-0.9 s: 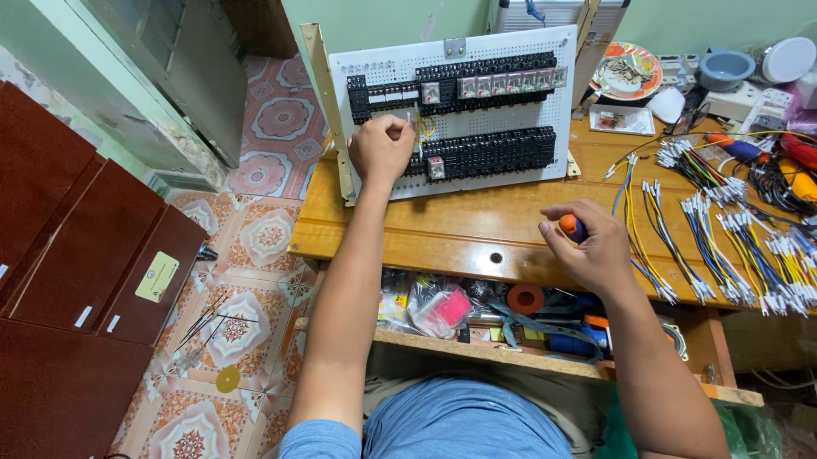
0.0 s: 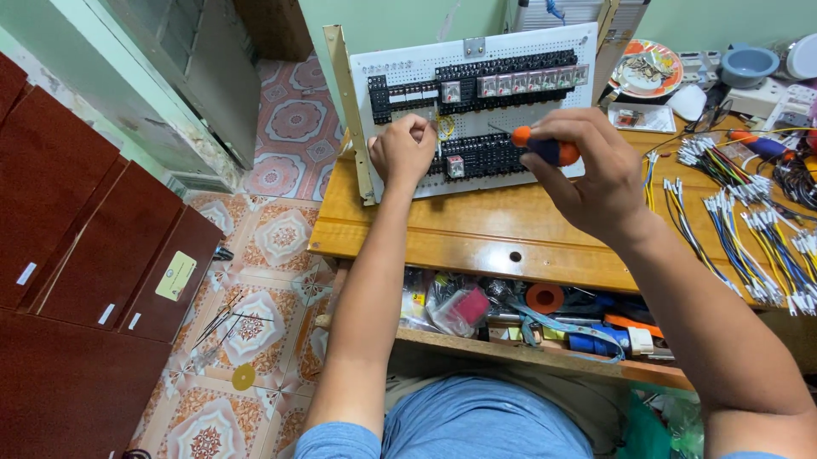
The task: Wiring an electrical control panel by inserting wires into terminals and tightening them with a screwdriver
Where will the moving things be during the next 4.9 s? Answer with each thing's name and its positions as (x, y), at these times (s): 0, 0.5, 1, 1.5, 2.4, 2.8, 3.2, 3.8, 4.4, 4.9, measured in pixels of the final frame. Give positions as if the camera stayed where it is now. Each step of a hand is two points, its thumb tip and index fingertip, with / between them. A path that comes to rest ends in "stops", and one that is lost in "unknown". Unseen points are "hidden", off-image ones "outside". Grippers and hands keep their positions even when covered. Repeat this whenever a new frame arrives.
orange and blue screwdriver: (536, 143) (478, 99) (454, 99) (455, 105) (445, 107) (440, 108) (440, 107) (441, 108) (441, 108) hidden
right hand: (528, 154)/(540, 135) (467, 100)/(473, 90) (444, 102)/(446, 91) (455, 117)/(445, 101) (443, 90)/(447, 84) (438, 91)/(449, 83) (440, 91)/(450, 83) (441, 89)/(453, 83) (438, 90)/(452, 85) (426, 102)/(440, 96)

